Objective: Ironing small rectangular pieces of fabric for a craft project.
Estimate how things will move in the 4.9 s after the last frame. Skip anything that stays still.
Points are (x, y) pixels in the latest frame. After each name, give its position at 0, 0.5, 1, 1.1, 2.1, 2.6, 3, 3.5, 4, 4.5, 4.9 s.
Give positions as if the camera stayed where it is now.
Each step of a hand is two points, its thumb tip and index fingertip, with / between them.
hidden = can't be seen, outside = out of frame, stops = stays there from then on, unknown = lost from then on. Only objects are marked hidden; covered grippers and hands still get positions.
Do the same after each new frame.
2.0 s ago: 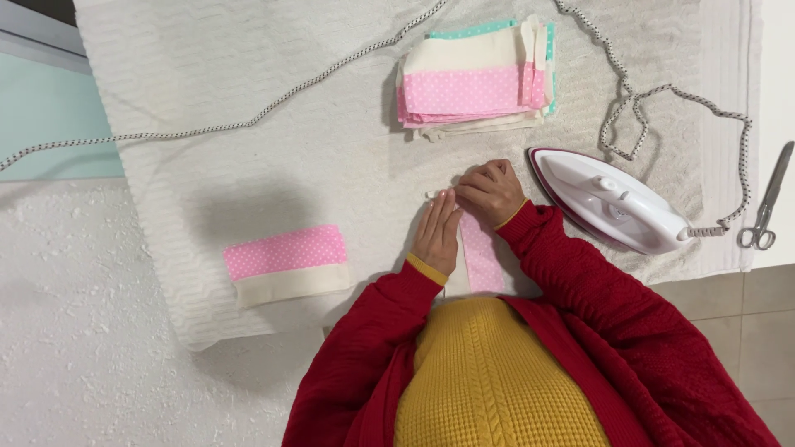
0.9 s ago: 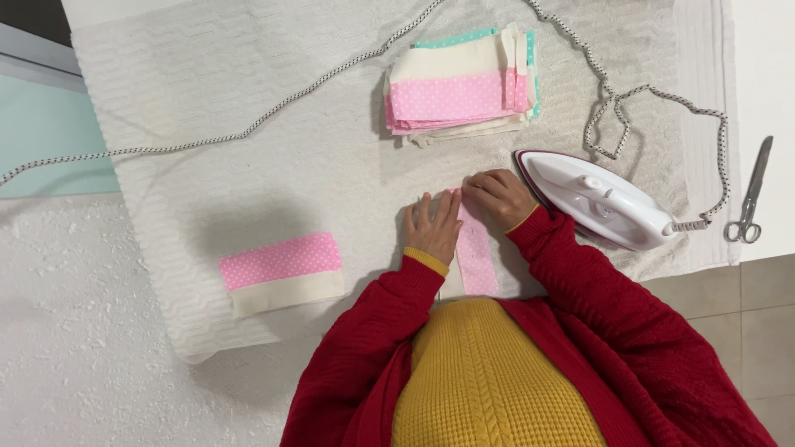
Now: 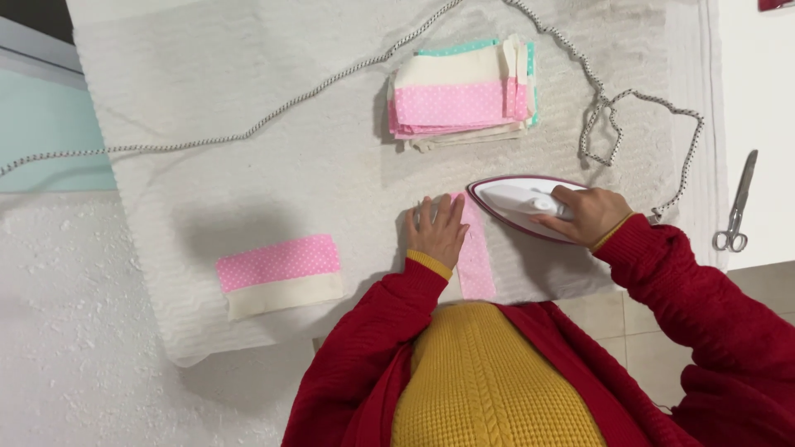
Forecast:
white and maroon clothes iron: (544, 209) (512, 196) (491, 192) (489, 196) (503, 195) (514, 192) (485, 196) (522, 203) (590, 208) stops
pink and cream fabric rectangle: (461, 248) (457, 253) (457, 253) (457, 253) (457, 253) (457, 253) (457, 253) (458, 251) (460, 256) (437, 224) (455, 245)
left hand: (466, 227)/(458, 196) (448, 236)/(435, 210) (439, 238)/(427, 217) (436, 238)/(424, 218) (428, 233)/(422, 206) (429, 233)/(423, 207) (422, 232)/(403, 214) (434, 208)/(437, 193) (448, 211)/(443, 203) (387, 250)/(372, 231) (453, 303)/(445, 268)
right hand: (535, 220)/(555, 200) (504, 212)/(518, 184) (482, 211)/(496, 186) (478, 212)/(493, 189) (495, 216)/(511, 192) (506, 208)/(520, 183) (474, 215)/(491, 192) (511, 218)/(529, 195) (524, 233)/(545, 181) (477, 229)/(483, 217) (449, 206)/(450, 187)

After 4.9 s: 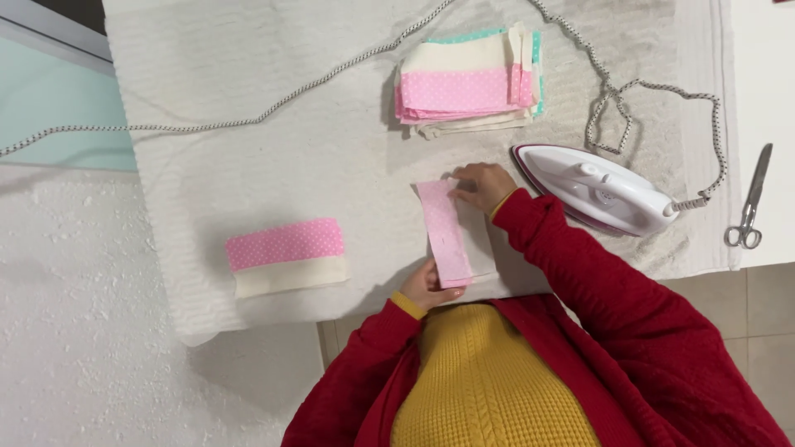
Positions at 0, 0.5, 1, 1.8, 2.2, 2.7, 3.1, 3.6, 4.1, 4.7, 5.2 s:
white and maroon clothes iron: (595, 189) (595, 189) (595, 189) (595, 189) (595, 189) (595, 189) (583, 189) (538, 192) (508, 182) (482, 177) (482, 181)
left hand: (455, 290)/(448, 256) (437, 197)/(431, 177) (432, 199)/(433, 193) (432, 209)/(441, 191) (430, 211)/(446, 188) (434, 213)/(452, 185) (437, 215)/(457, 186) (438, 215)/(451, 188) (432, 212)/(429, 195) (393, 203)/(392, 194) (391, 206)/(395, 191)
right hand: (451, 193)/(453, 175) (449, 189)/(451, 178) (457, 194)/(456, 186) (468, 201)/(453, 188) (477, 195)/(465, 183) (480, 198)/(470, 187) (569, 186)/(587, 164) (526, 205)/(539, 179) (495, 199)/(507, 174) (467, 201)/(487, 182) (467, 201)/(486, 180)

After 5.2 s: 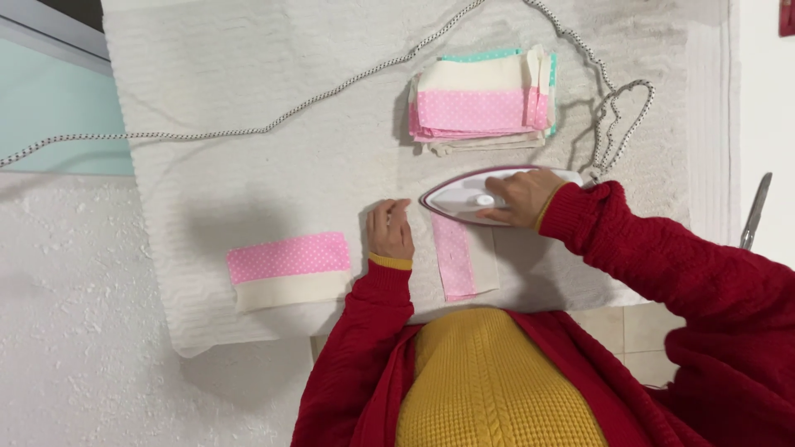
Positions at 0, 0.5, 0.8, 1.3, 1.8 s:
white and maroon clothes iron: (497, 196) (537, 201) (558, 202) (503, 194) (496, 191)
left hand: (401, 215)/(406, 201) (416, 223)/(428, 204) (417, 222)/(427, 205) (417, 220)/(421, 206) (407, 213)/(402, 201)
right hand: (480, 214)/(499, 194) (523, 216)/(537, 191) (543, 213)/(558, 190) (480, 211)/(497, 192) (475, 211)/(495, 195)

